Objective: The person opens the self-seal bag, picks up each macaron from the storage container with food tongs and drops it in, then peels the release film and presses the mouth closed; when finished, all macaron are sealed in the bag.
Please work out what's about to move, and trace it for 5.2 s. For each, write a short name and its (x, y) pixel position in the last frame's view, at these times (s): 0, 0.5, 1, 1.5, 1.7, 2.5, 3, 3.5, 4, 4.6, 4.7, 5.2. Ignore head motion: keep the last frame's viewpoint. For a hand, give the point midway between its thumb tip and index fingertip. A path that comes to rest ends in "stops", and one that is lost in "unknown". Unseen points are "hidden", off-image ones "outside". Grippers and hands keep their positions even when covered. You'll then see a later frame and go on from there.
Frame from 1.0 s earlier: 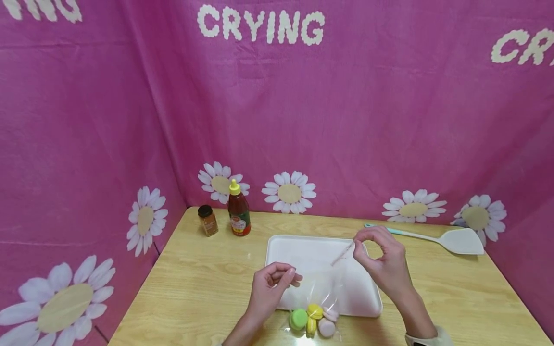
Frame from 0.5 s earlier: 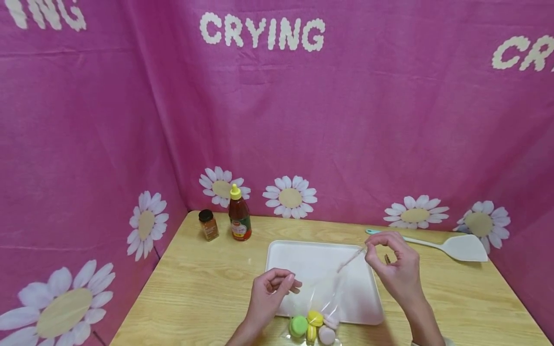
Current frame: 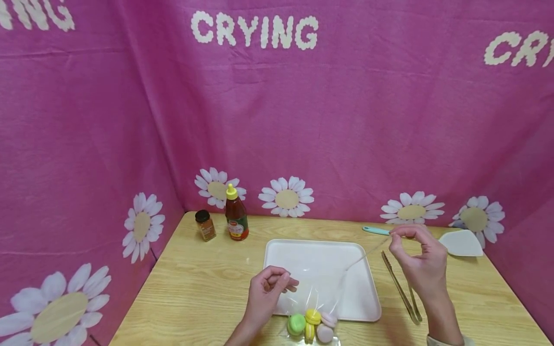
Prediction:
thin clear release film strip: (369, 253) (401, 244) hidden hidden hidden hidden hidden hidden hidden hidden hidden hidden
right hand: (393, 234) (417, 227) (381, 233) (347, 246) (339, 251) (333, 266) (337, 267) (339, 270) (338, 273) stops

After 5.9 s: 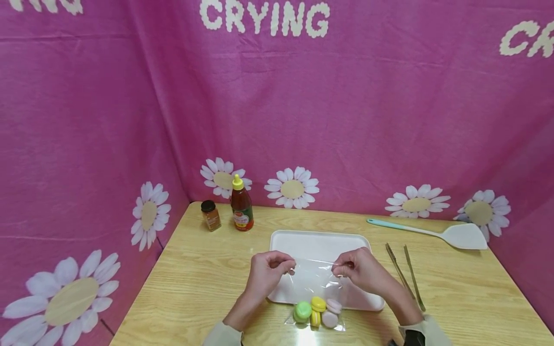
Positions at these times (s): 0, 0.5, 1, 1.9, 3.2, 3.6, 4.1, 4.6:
clear self-seal bag with macarons: (315, 295) (317, 295) (316, 297) (316, 299) (316, 296) (316, 295) (309, 290) (264, 290)
left hand: (298, 257) (299, 257) (301, 258) (300, 260) (299, 259) (296, 259) (285, 264) (240, 261)
right hand: (334, 268) (323, 262) (298, 263) (312, 268) (341, 267) (342, 271) (338, 273) (293, 272)

